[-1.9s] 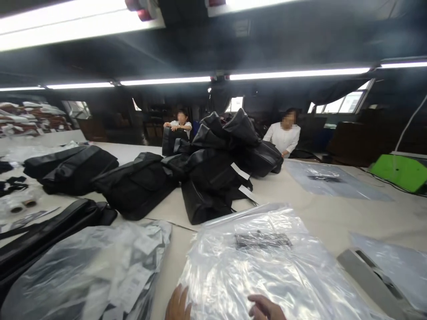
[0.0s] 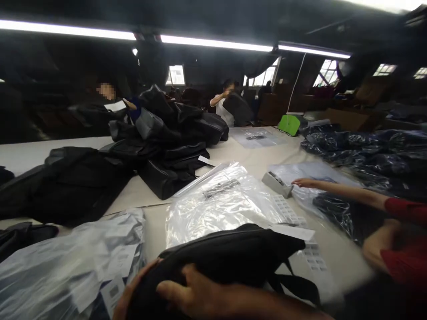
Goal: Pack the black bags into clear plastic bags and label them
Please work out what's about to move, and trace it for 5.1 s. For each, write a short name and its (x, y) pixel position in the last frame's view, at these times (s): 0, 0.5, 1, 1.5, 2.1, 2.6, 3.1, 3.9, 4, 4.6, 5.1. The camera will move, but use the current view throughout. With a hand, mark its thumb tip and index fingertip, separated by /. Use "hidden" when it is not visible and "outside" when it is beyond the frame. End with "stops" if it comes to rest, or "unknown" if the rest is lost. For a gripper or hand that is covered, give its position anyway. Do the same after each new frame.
black fabric bag with handles and tags: (217, 265) (204, 258) (210, 257) (213, 267) (220, 272) (226, 265) (239, 271) (246, 288) (248, 288) (244, 275) (236, 248)
left hand: (142, 282)/(157, 260) (154, 258)/(149, 242) (164, 241)/(159, 258) (170, 247)/(178, 259) (174, 252)/(180, 252) (181, 238)/(190, 237) (186, 250)/(195, 241) (210, 304)/(243, 270) (217, 294)/(250, 268) (213, 259)/(213, 265) (205, 240)/(206, 245)

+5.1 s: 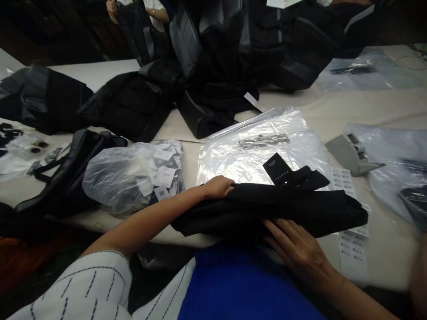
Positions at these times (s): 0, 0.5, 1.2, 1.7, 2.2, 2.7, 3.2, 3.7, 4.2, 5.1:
black fabric bag with handles and tags: (267, 212) (253, 216) (235, 214) (248, 219) (247, 222) (243, 218) (237, 214) (238, 216) (234, 216) (241, 219)
left hand: (233, 190)/(232, 194) (232, 193)/(231, 198) (229, 182)/(228, 181) (231, 176)/(227, 178) (224, 230)/(237, 194) (222, 207)/(224, 194) (215, 201)/(220, 203) (216, 198)/(221, 199) (241, 238)/(259, 235) (235, 236)/(255, 236)
right hand: (273, 234)/(261, 219) (261, 215)/(253, 211) (275, 244)/(268, 235) (302, 240)/(292, 242) (289, 221)/(289, 185) (276, 210)/(276, 197) (285, 205)/(283, 198) (296, 205)/(299, 203) (296, 201)/(304, 203) (288, 213)/(281, 211)

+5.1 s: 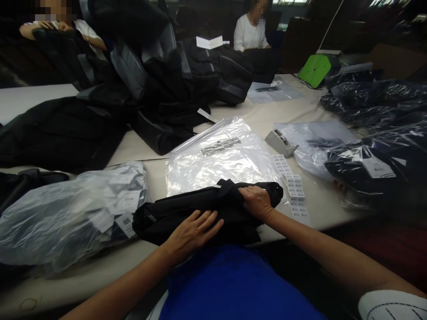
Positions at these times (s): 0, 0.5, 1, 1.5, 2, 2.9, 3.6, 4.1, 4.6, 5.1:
black fabric bag with handles and tags: (210, 213) (210, 217) (203, 213) (208, 215) (212, 217) (210, 213) (206, 193) (214, 204) (206, 173) (217, 189)
left hand: (206, 229)/(222, 221) (200, 215)/(205, 213) (196, 203)/(194, 192) (200, 196)/(197, 191) (198, 200)/(193, 191) (203, 210)/(200, 201) (186, 195)/(188, 182) (190, 223)/(203, 215) (199, 176)/(203, 167) (201, 193)/(208, 182)
right hand: (245, 196)/(241, 196) (236, 203)/(235, 192) (233, 196)/(233, 189) (232, 192)/(233, 183) (248, 192)/(252, 185) (230, 207)/(231, 207) (276, 172)/(270, 173) (267, 226)/(253, 221) (257, 193)/(254, 189) (239, 183)/(229, 191)

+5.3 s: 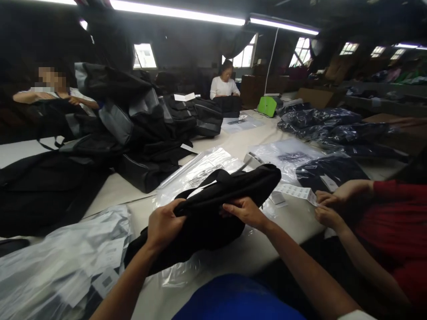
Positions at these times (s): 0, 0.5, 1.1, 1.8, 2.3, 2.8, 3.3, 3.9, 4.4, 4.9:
black fabric bag with handles and tags: (204, 218) (209, 232) (210, 240) (220, 235) (219, 214) (217, 212) (213, 193) (209, 195) (208, 198) (206, 197)
left hand: (187, 213)/(189, 204) (193, 222)/(191, 219) (194, 241)/(201, 222) (189, 242)/(206, 229) (202, 201)/(203, 199) (195, 190)/(194, 186) (193, 190)/(193, 187) (193, 218)/(195, 215) (192, 202)/(189, 202) (191, 189)/(189, 195)
right hand: (226, 203)/(223, 209) (247, 206)/(242, 194) (252, 210)/(249, 210) (262, 209)/(253, 209) (242, 188)/(244, 188) (221, 179)/(224, 179) (231, 185)/(226, 180) (234, 199)/(226, 199) (223, 189)/(228, 191) (232, 182)/(233, 186)

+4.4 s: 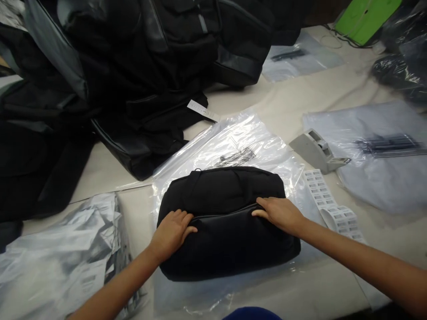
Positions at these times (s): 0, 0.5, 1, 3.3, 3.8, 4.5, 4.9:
black fabric bag with handles and tags: (225, 222) (224, 218) (232, 215) outside outside outside outside
left hand: (199, 228)/(195, 221) (199, 198)/(195, 206) (184, 194)/(164, 186) outside outside outside outside
right hand: (253, 211)/(261, 210) (271, 194)/(270, 198) (278, 192)/(275, 186) outside/(323, 305) (317, 318)/(319, 300) outside/(317, 301) unknown

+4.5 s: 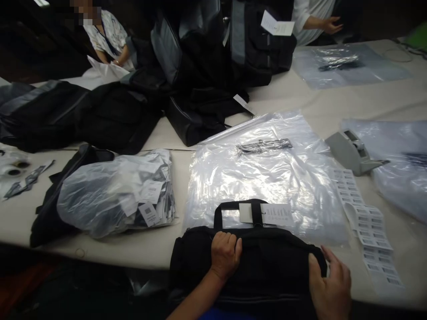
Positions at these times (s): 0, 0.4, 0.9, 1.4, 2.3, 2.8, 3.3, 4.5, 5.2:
black fabric bag with handles and tags: (247, 271) (248, 262) (226, 237) (244, 253) (244, 253) (244, 253) (244, 253) (244, 253) (245, 259)
clear plastic bag with printed text: (264, 182) (264, 182) (259, 170) (251, 184) (259, 185) (266, 181) (260, 186) (262, 180) (263, 178)
left hand: (238, 238)/(236, 247) (237, 240)/(236, 249) (238, 235)/(234, 240) (211, 206)/(195, 202) (205, 202)/(205, 201) (208, 191)/(209, 191) (207, 198)/(205, 193) (224, 201)/(226, 196) (228, 201)/(229, 198)

